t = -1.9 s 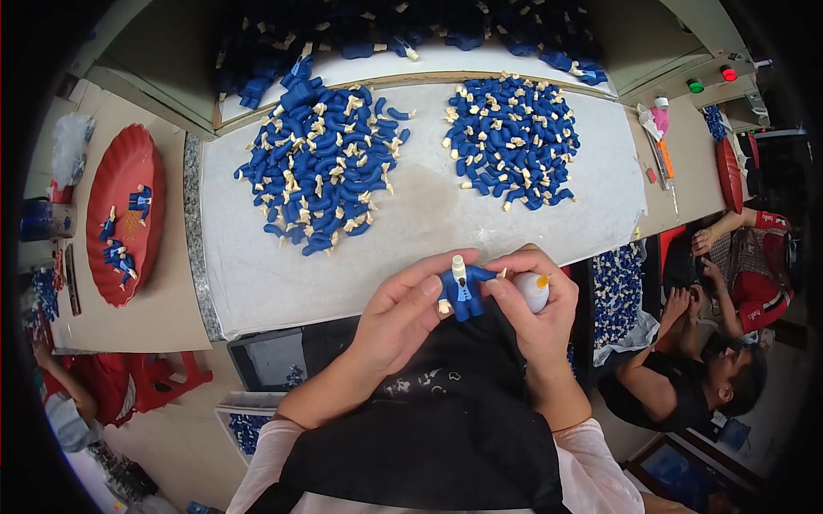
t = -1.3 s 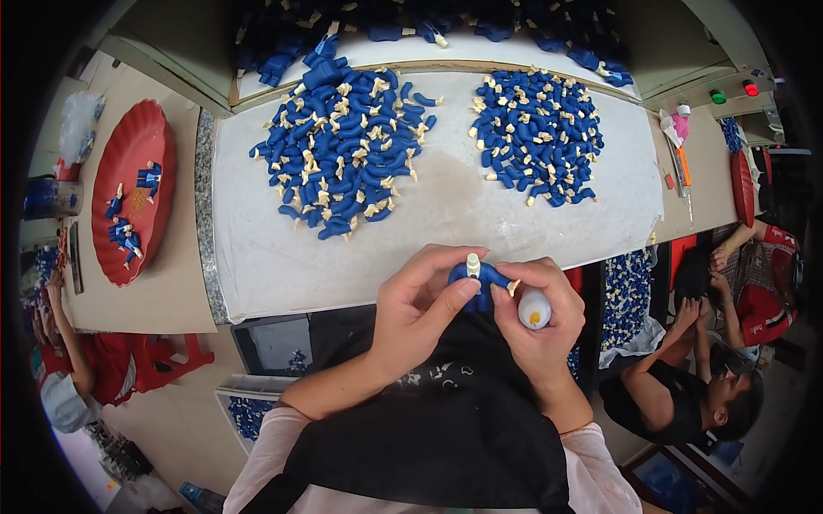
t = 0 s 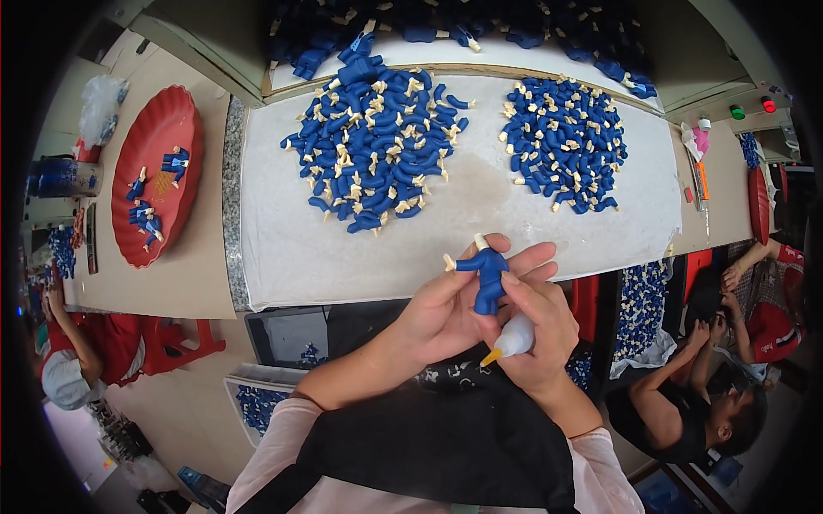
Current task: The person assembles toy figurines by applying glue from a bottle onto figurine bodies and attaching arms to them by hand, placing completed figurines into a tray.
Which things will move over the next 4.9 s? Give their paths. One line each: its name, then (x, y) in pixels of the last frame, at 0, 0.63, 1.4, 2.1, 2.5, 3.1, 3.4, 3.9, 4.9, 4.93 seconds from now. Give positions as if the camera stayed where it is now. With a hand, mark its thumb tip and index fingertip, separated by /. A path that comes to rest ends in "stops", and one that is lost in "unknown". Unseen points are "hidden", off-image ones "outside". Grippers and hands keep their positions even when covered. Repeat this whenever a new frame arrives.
glue bottle with yellow nozzle: (514, 338) (558, 304) (576, 307) (590, 297) (599, 305) (582, 336) (568, 337) (563, 336) (559, 341) (559, 341)
blue figurine with two arms: (489, 275) (159, 173) (174, 148) stops
blue figurine body: hidden hidden hidden hidden (495, 246) (495, 280) (497, 283) (495, 281) (491, 267) (491, 267)
left hand: (474, 261)/(511, 241) (171, 156)/(166, 155) (418, 41)/(421, 22) outside (481, 230)/(497, 194) (474, 264)/(504, 246) (475, 265)/(504, 247) (475, 267)/(500, 247) (475, 264)/(493, 240) (475, 265)/(493, 240)
right hand: (482, 306)/(507, 275) (521, 287)/(536, 260) (542, 290)/(563, 265) (565, 297)/(597, 265) (575, 318)/(602, 271) (531, 352)/(602, 321) (526, 360)/(586, 325) (521, 356)/(580, 326) (516, 363)/(575, 329) (516, 363)/(575, 329)

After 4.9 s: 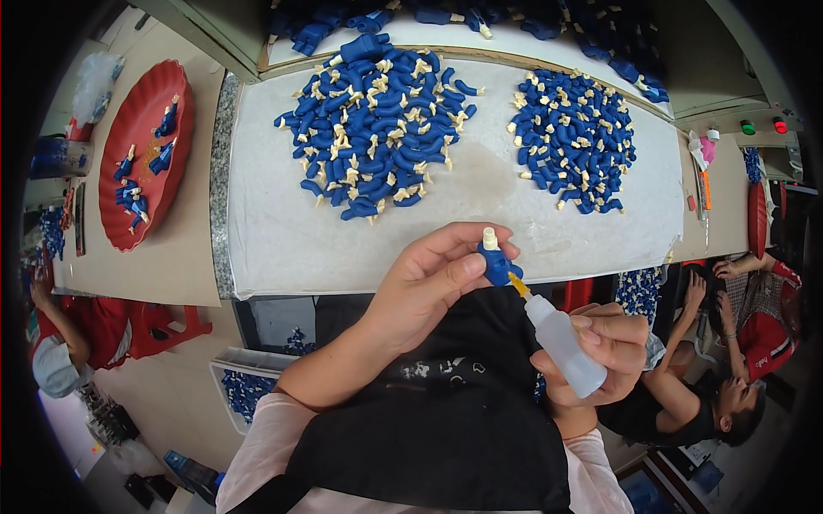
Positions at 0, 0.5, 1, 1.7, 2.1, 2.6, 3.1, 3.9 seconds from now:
glue bottle with yellow nozzle: (563, 346) (560, 345) (563, 344) (609, 331) (590, 178) (551, 193) (616, 256) (601, 324)
blue figurine body: (495, 262) (494, 261) (500, 274) (474, 269) (384, 250) (443, 255) (498, 261) (517, 284)
small blue figurine arm: hidden hidden hidden hidden hidden hidden (566, 240) (546, 289)
left hand: (479, 259)/(499, 234) (479, 258)/(499, 234) (486, 264)/(510, 245) (456, 257)/(483, 234) (356, 241)/(386, 207) unknown
right hand: (516, 365)/(581, 334) (514, 365)/(577, 334) (518, 365)/(581, 331) (579, 362)/(635, 316) (552, 169)/(567, 163) (544, 199)/(548, 169) (569, 245)/(582, 230) (539, 307)/(560, 287)

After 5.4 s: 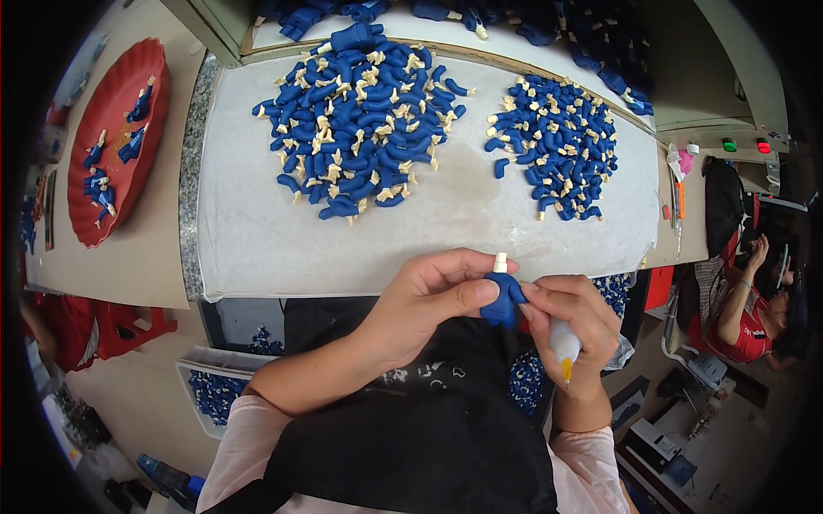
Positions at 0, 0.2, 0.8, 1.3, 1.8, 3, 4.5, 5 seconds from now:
glue bottle with yellow nozzle: (563, 342) (560, 348) (512, 374) (529, 364) (530, 369) (663, 273) (521, 321) (517, 318)
blue figurine body: (499, 296) (500, 296) (490, 291) (492, 303) (495, 304) (455, 246) (477, 268) (475, 268)
small blue figurine arm: (516, 292) (515, 293) (497, 295) (480, 309) (486, 312) hidden hidden hidden
left hand: (490, 286)/(509, 269) (492, 289)/(510, 269) (492, 302)/(506, 269) (473, 281)/(504, 268) (476, 282)/(507, 281) (435, 229)/(447, 212) (448, 241)/(466, 230) (451, 244)/(465, 232)
right hand: (522, 302)/(531, 288) (522, 303)/(530, 288) (509, 323)/(511, 310) (485, 333)/(517, 317) (490, 329)/(515, 316) (645, 250)/(677, 229) (492, 306)/(509, 289) (489, 300)/(507, 287)

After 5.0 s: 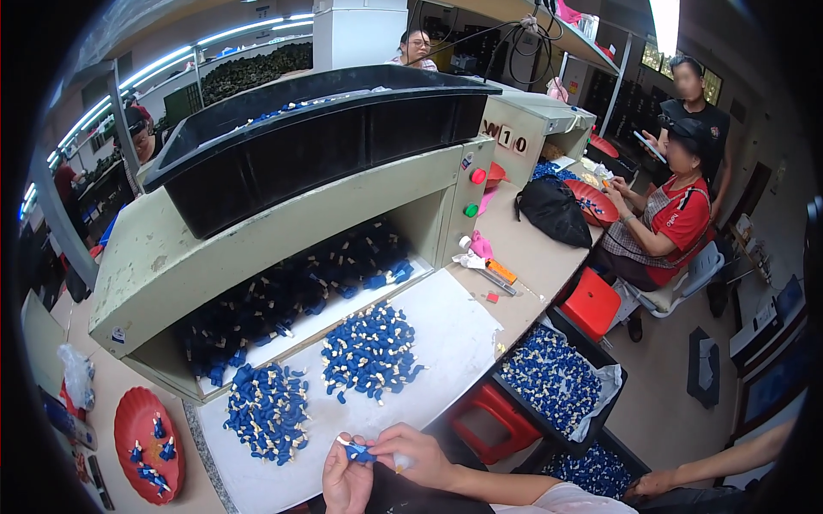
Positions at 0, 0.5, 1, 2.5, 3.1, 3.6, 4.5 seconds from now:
glue bottle with yellow nozzle: (403, 460) (402, 459) (459, 430) (476, 476) (419, 464) (415, 453) (439, 459)
blue figurine body: (358, 451) (358, 447) (382, 384) (330, 268) (367, 452) (375, 444) (352, 429)
left hand: (339, 447)/(345, 438) (337, 445)/(344, 433) (365, 379)/(380, 368) (332, 279)/(340, 264) (340, 446)/(356, 428) (351, 444)/(359, 428) (346, 420)/(350, 405)
right hand: (379, 461)/(374, 450) (381, 458)/(373, 447) (432, 427)/(432, 417) (448, 468)/(452, 464) (391, 462)/(390, 446) (390, 464)/(389, 440) (421, 455)/(423, 443)

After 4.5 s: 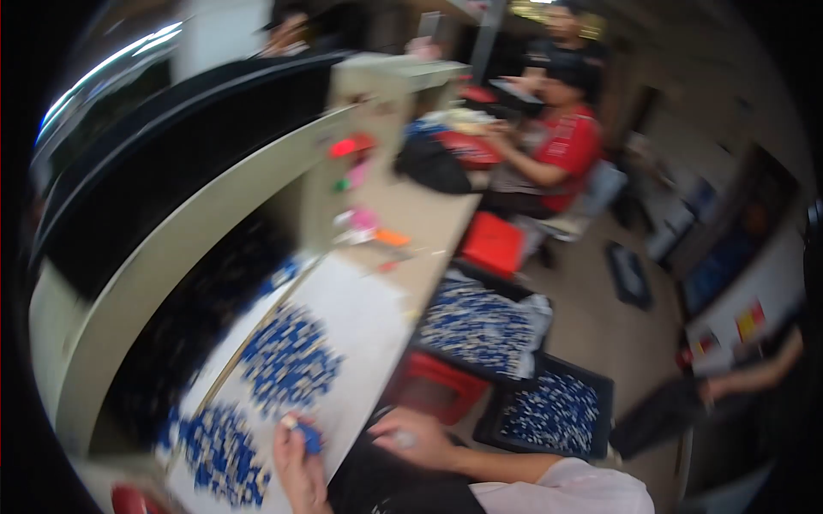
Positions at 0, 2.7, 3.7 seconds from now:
glue bottle with yellow nozzle: (403, 439) (388, 447) (376, 444)
blue figurine body: (307, 437) (351, 447) (340, 444)
right hand: (383, 441)/(380, 429) (364, 461)/(355, 437) (354, 458)/(342, 435)

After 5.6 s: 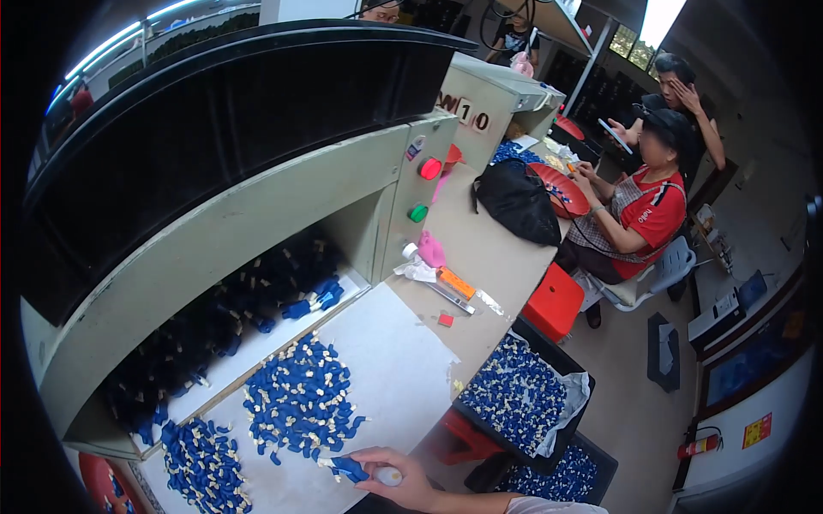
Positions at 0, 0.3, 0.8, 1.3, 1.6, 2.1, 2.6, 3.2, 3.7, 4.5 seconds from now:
glue bottle with yellow nozzle: (387, 475) (394, 487) (401, 507) outside outside outside (363, 512) (348, 510) (354, 504) (375, 498)
blue figurine body: (348, 469) (352, 482) (359, 495) outside outside outside outside outside outside (337, 502)
small blue figurine arm: hidden hidden (344, 497) outside outside outside hidden hidden hidden hidden
right hand: (358, 487)/(351, 459) (365, 497)/(356, 471) (367, 512)/(367, 486) outside outside outside/(326, 505) outside/(329, 504) outside/(314, 502) outside/(318, 499) (345, 503)/(343, 494)

